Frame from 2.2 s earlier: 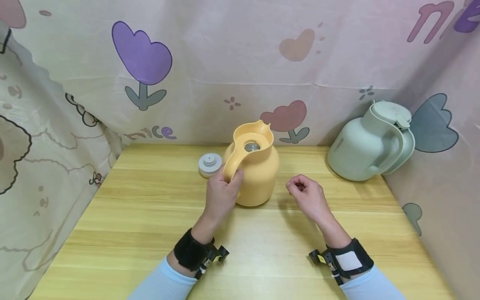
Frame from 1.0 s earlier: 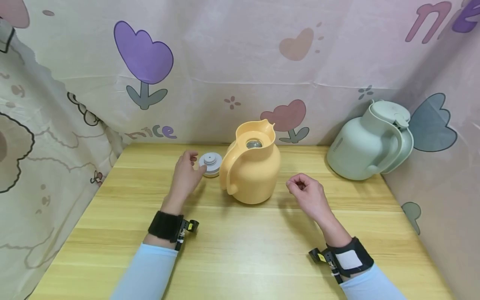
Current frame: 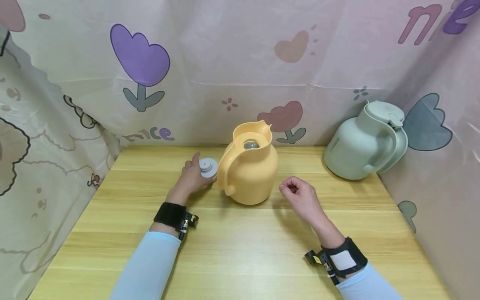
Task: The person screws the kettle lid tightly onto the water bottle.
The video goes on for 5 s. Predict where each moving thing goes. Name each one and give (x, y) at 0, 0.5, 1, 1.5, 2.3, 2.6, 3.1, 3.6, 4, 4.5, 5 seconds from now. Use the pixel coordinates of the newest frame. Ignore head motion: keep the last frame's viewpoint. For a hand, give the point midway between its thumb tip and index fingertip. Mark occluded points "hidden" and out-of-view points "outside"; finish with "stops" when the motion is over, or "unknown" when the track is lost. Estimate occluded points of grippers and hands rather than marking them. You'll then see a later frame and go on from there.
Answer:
yellow and white kettle lid: (209, 169) (206, 189) (217, 216) (250, 219) (260, 195) (263, 194) (276, 180) (283, 142) (269, 118) (247, 125) (244, 129)
left hand: (209, 166) (207, 188) (220, 217) (253, 218) (261, 197) (264, 196) (237, 189) (237, 165) (241, 172) stops
right hand: (286, 189) (282, 191) (282, 192) (279, 194) (271, 201) (274, 197) (288, 181) (297, 143) (279, 116) (255, 121) (252, 128)

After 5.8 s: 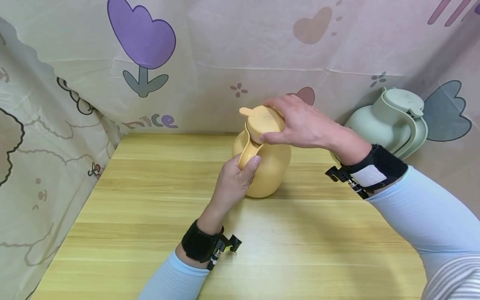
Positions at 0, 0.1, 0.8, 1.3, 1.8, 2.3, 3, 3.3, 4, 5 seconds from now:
right hand: (266, 122) (265, 122) (265, 122) (266, 123) (268, 119) (268, 121) (269, 120) (270, 121) (274, 120) (276, 121)

